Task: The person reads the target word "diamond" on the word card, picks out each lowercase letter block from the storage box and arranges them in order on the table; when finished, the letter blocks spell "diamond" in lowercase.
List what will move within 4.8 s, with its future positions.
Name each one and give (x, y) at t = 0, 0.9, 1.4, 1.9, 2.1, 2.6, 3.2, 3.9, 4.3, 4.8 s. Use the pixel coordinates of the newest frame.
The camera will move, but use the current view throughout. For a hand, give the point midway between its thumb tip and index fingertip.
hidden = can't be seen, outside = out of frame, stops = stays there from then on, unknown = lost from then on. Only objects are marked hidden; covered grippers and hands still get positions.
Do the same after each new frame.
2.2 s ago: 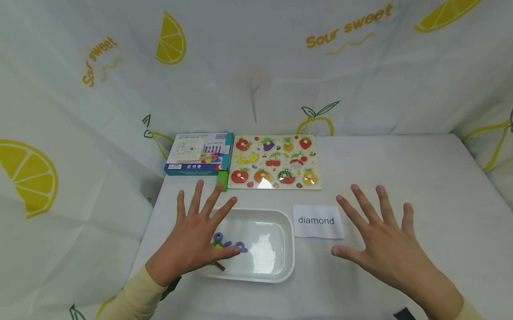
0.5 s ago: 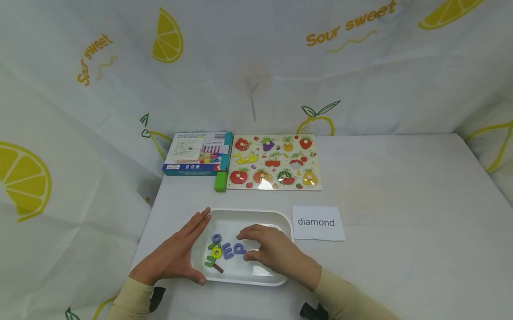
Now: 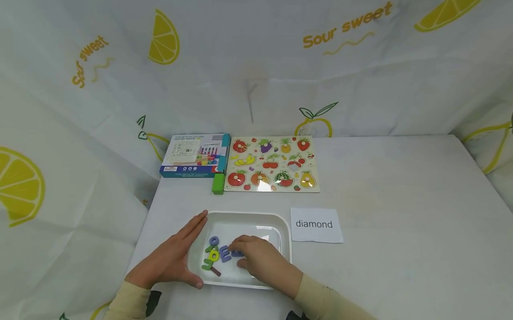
purple letter d block: (237, 252) (236, 254) (239, 251) (263, 244) (277, 241) (314, 250) (311, 263) (307, 257) (302, 255) (301, 254)
right hand: (238, 260) (237, 257) (238, 254) (262, 247) (278, 245) (316, 253) (314, 262) (309, 256) (305, 254) (305, 251)

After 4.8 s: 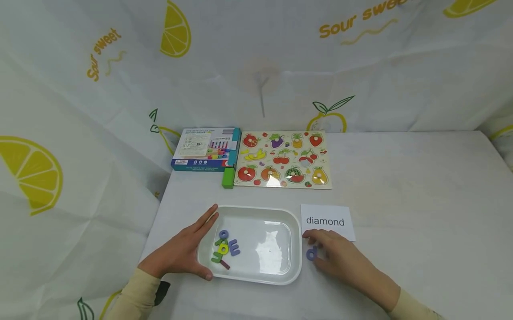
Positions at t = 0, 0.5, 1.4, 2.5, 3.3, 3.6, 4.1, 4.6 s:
brown letter i block: (224, 264) (224, 264) (224, 264) (225, 265) (235, 245) (252, 229) (283, 220) (319, 224)
right hand: (316, 250) (286, 242) (231, 265) (228, 268) (239, 243) (256, 227) (288, 217) (324, 222)

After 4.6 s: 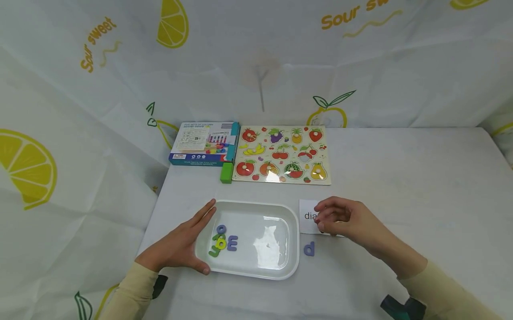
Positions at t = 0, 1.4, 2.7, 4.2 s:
brown letter i block: (317, 220) (319, 248) stops
right hand: (322, 219) (324, 249) (325, 241) (320, 243)

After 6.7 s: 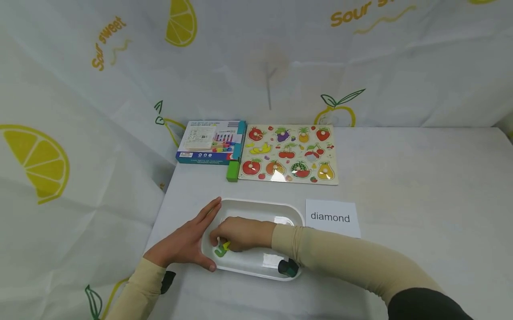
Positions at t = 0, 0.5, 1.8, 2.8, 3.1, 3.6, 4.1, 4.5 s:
yellow letter a block: (227, 245) (251, 234) (336, 250) stops
right hand: (226, 249) (250, 233) (344, 247) (336, 248) (317, 231) (250, 249) (237, 256) (238, 254)

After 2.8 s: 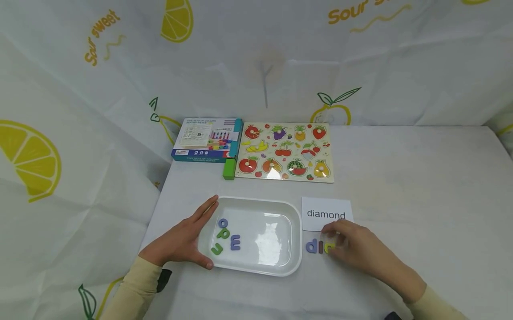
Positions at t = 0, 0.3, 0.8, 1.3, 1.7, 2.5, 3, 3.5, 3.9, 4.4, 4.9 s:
purple letter m block: (235, 243) (235, 243) (235, 243) (235, 244) (236, 244) (232, 250) (278, 213) (342, 219) (345, 236) (344, 248) (344, 248)
right hand: (333, 245) (314, 229) (247, 246) (234, 254) (235, 252) (232, 253) (279, 211) (342, 215) (347, 232) (345, 245) (346, 246)

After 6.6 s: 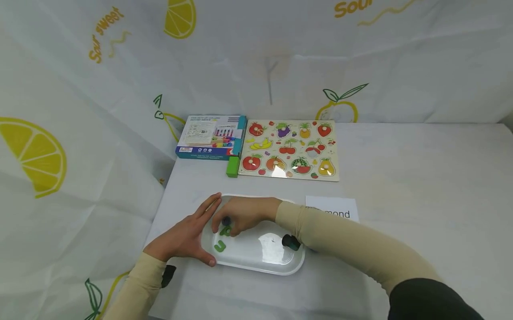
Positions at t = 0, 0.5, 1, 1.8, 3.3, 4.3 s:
purple letter o block: (227, 220) (228, 222) (228, 223) (267, 212) (367, 246) (366, 252)
right hand: (228, 236) (227, 231) (227, 230) (265, 216) (370, 243) (369, 248)

